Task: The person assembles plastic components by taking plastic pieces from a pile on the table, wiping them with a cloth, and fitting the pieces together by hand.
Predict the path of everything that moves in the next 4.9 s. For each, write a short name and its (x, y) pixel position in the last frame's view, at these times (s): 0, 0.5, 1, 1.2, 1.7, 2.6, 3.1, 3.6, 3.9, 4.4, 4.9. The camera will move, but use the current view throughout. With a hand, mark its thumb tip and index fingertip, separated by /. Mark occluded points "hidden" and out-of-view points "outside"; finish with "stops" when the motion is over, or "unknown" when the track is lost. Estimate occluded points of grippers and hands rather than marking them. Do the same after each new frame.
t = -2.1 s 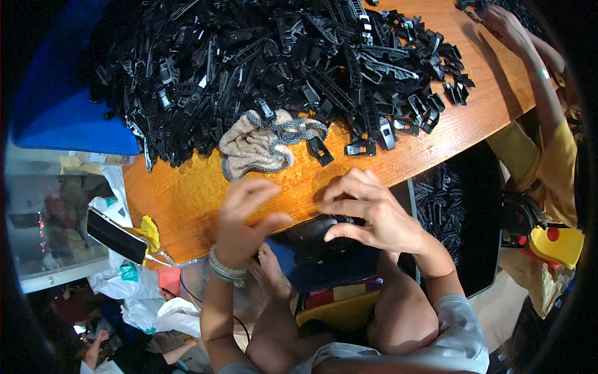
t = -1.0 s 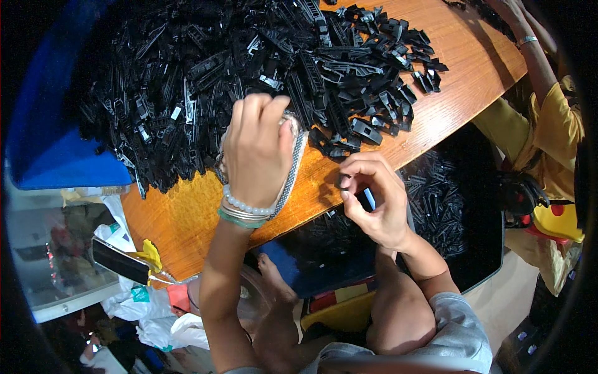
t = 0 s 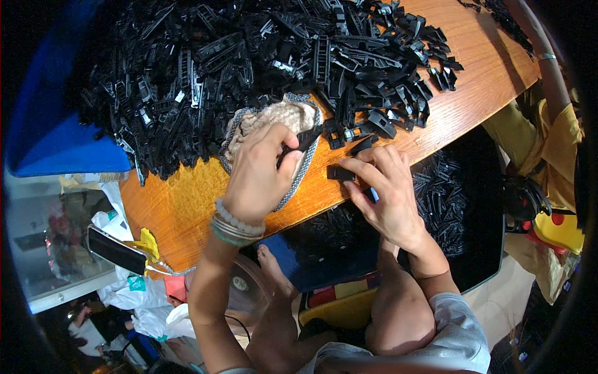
small black plastic cover: (341, 173) (346, 169) (352, 155) (351, 155) (367, 155) (357, 176) hidden hidden hidden hidden hidden
long black plastic piece: (301, 143) (288, 179) (294, 189) (293, 183) (346, 175) (346, 177) hidden hidden hidden hidden hidden
long black plastic piece: hidden hidden hidden hidden hidden hidden (345, 106) (268, 166) (199, 275) (239, 304) hidden
small black plastic cover: hidden hidden hidden hidden hidden hidden (387, 128) (383, 129) (404, 148) (403, 129) (391, 151)
left hand: (296, 154)/(289, 143) (277, 170)/(304, 150) (277, 192)/(294, 172) (277, 195)/(295, 176) (337, 188)/(333, 171) (343, 184)/(338, 170) (337, 133)/(340, 113) (254, 192)/(269, 173) (207, 280)/(204, 268) (235, 304)/(235, 299) (292, 259)/(290, 248)
right hand: (351, 184)/(344, 162) (351, 183)/(347, 160) (357, 169)/(360, 146) (360, 168)/(362, 145) (376, 173)/(378, 152) (369, 191)/(362, 167) (381, 143)/(391, 130) (388, 141)/(393, 124) (408, 155)/(406, 131) (407, 140)/(402, 117) (390, 162)/(394, 135)

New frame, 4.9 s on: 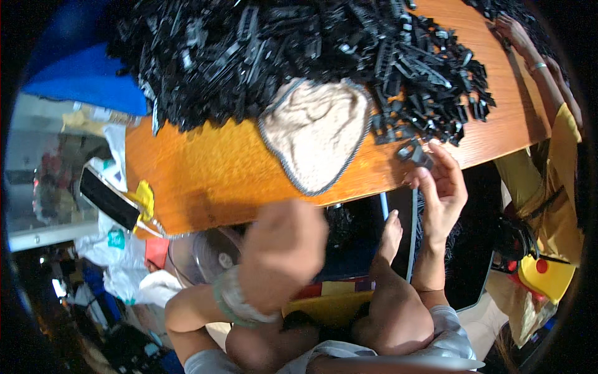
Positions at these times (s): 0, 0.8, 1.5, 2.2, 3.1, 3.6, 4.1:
beige cloth with grey trim: (315, 131) (315, 131) (313, 111) (310, 112) (299, 116) stops
small black plastic cover: (421, 159) (447, 182) (458, 191) (465, 198) (379, 176) (379, 178) (363, 180)
left hand: (308, 241)/(309, 228) (329, 165)/(342, 154) (327, 164)/(324, 136) (323, 151)/(331, 134) (338, 178)/(342, 163) (342, 181)/(342, 164) (347, 184)/(349, 168)
right hand: (419, 169)/(427, 145) (451, 187)/(455, 175) (424, 167)/(425, 167) (465, 198)/(464, 188) (387, 182)/(388, 161) (384, 188)/(380, 165) (369, 192)/(366, 171)

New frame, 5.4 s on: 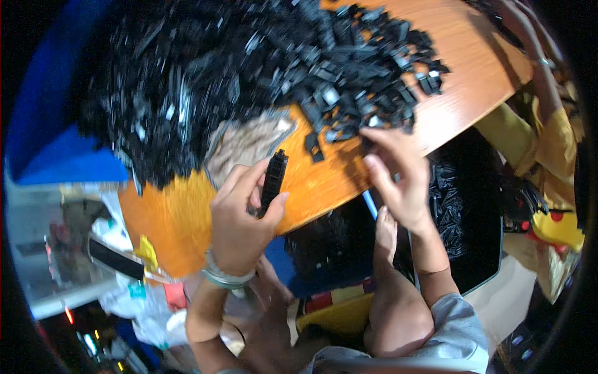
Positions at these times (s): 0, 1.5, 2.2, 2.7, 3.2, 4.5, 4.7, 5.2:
long black plastic piece: (274, 180) (232, 278) (304, 201) (298, 202) hidden hidden hidden hidden
small black plastic cover: (370, 146) (353, 178) (327, 197) (312, 200) hidden hidden hidden hidden
small black plastic cover: (314, 147) (314, 147) (314, 147) (314, 147) (316, 140) (350, 162) (338, 174) (317, 189)
long black plastic piece: hidden hidden hidden hidden hidden (293, 180) (303, 188) (303, 191)
left hand: (277, 196)/(265, 161) (231, 284)/(223, 275) (295, 207)/(291, 195) (299, 208)/(291, 196) (272, 99)/(271, 81) (299, 187)/(286, 164) (294, 197)/(287, 184) (304, 198)/(294, 188)
right hand: (369, 156)/(367, 129) (357, 188)/(358, 171) (339, 206)/(332, 185) (325, 211)/(317, 191) (318, 156)/(320, 139) (357, 174)/(361, 154) (350, 181)/(352, 162) (331, 198)/(326, 179)

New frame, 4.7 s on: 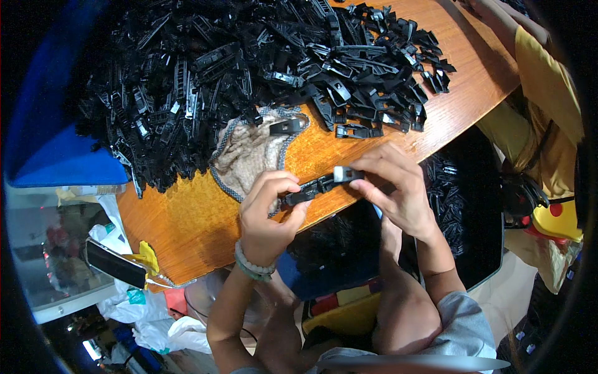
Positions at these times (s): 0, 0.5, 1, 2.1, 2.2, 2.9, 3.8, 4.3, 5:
small black plastic cover: (347, 174) (325, 190) hidden hidden hidden hidden hidden hidden hidden
long black plastic piece: hidden hidden (254, 122) (293, 184) (301, 186) (317, 176) hidden hidden hidden
small black plastic cover: (351, 132) (351, 132) (345, 131) (355, 150) (357, 148) (345, 170) hidden hidden hidden
small black plastic cover: (285, 127) (285, 127) (285, 127) (285, 127) (285, 127) (285, 127) (272, 118) (341, 162) (343, 173)
long black plastic piece: hidden hidden hidden hidden hidden hidden hidden (302, 162) (310, 183)
left hand: (301, 200)/(295, 187) (310, 200)/(300, 191) (253, 127)/(252, 106) (266, 175)/(266, 175) (273, 172)/(274, 172) (308, 187)/(302, 171) (257, 89)/(264, 78) (283, 162)/(283, 152) (297, 194)/(294, 177)
right hand: (357, 181)/(358, 162) (339, 199)/(333, 180) (354, 142)/(353, 130) (350, 157)/(349, 128) (353, 155)/(353, 128) (353, 177)/(351, 155) (281, 134)/(281, 124) (350, 188)/(330, 165) (350, 186)/(351, 166)

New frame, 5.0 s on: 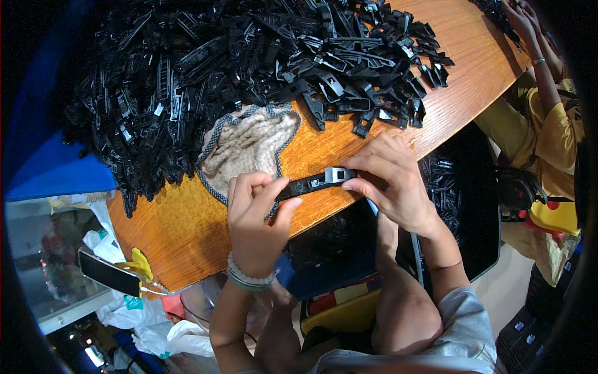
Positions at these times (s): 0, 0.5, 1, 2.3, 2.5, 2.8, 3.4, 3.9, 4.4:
small black plastic cover: (339, 175) (314, 188) hidden hidden hidden hidden hidden hidden hidden
long black plastic piece: hidden hidden hidden (314, 197) (308, 199) (304, 205) (309, 229) hidden hidden
small black plastic cover: hidden hidden hidden (354, 159) (354, 163) (326, 204) (322, 223) hidden hidden
small black plastic cover: hidden hidden hidden (333, 163) (333, 163) (333, 163) (333, 163) (327, 173) (359, 178)
left hand: (291, 197)/(287, 179) (295, 198)/(290, 185) (324, 71)/(324, 58) (307, 208)/(300, 198) (296, 212)/(291, 198) (298, 214)/(293, 197) (305, 227)/(293, 198) (319, 67)/(325, 58) (282, 169)/(263, 142)
right hand: (347, 187)/(348, 166) (326, 198)/(320, 178) (389, 135)/(391, 120) (354, 177)/(362, 163) (353, 177)/(356, 157) (335, 213)/(329, 190) (333, 224)/(330, 203) (334, 185)/(340, 175) (360, 188)/(364, 169)

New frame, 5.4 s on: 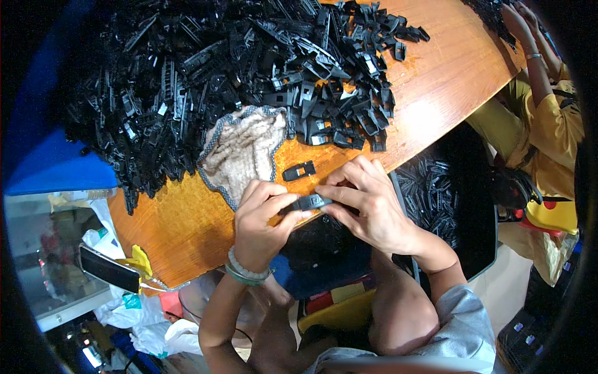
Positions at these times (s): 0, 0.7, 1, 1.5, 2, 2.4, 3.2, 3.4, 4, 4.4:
small black plastic cover: (299, 171) (324, 180) (322, 179) (356, 176) (324, 195) hidden hidden hidden hidden hidden
long black plastic piece: hidden hidden hidden hidden hidden hidden (267, 158) (272, 170) (215, 307) (242, 299)
small black plastic cover: hidden hidden hidden hidden hidden hidden (384, 104) (386, 100) (415, 97) (365, 145)
left hand: (305, 219)/(294, 200) (285, 60)/(282, 37) (350, 63)/(364, 55) (312, 205)/(316, 183) (309, 206)/(304, 193) (257, 153)/(251, 136) (246, 175)/(249, 167) (249, 186)/(250, 177) (209, 316)/(205, 308) (232, 307)/(228, 301)
right hand: (326, 218)/(321, 197) (325, 193)/(324, 172) (329, 192)/(331, 171) (359, 188)/(366, 168) (338, 204)/(335, 183) (329, 240)/(323, 221) (375, 125)/(378, 109) (378, 120)/(381, 108) (423, 113)/(423, 98) (374, 149)/(373, 120)

